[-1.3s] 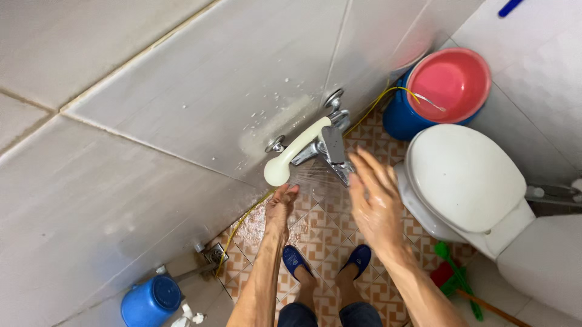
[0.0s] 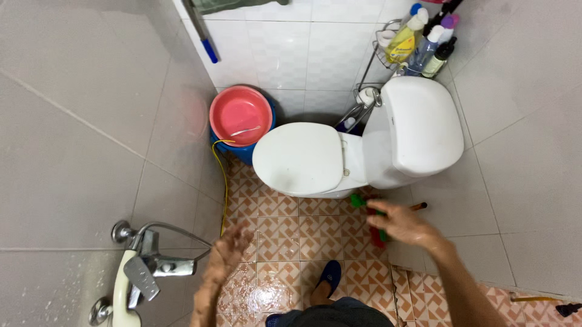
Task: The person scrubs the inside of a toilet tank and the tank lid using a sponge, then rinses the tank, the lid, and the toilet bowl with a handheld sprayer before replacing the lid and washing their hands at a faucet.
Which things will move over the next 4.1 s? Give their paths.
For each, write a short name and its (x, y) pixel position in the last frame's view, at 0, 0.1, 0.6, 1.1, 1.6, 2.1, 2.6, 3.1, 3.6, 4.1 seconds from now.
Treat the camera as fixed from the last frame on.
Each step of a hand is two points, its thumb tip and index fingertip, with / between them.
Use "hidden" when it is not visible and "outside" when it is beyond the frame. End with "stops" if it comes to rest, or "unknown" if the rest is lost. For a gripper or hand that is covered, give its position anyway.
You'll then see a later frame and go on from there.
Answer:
left hand: (250, 243)/(255, 229) (248, 223)/(252, 207) (269, 221)/(261, 220) (275, 156)/(272, 120) (288, 187)/(273, 161) (351, 136)/(327, 95) (356, 124)/(328, 78) (356, 124)/(328, 78) (353, 123)/(328, 78) (309, 176)/(300, 135)
right hand: (366, 220)/(366, 204) (388, 207)/(382, 187) (384, 245)/(390, 249) (405, 206)/(409, 182) (351, 205)/(363, 185) (370, 135)/(391, 104) (373, 127)/(396, 94) (372, 129)/(393, 98) (367, 135)/(377, 125) (353, 184)/(364, 156)

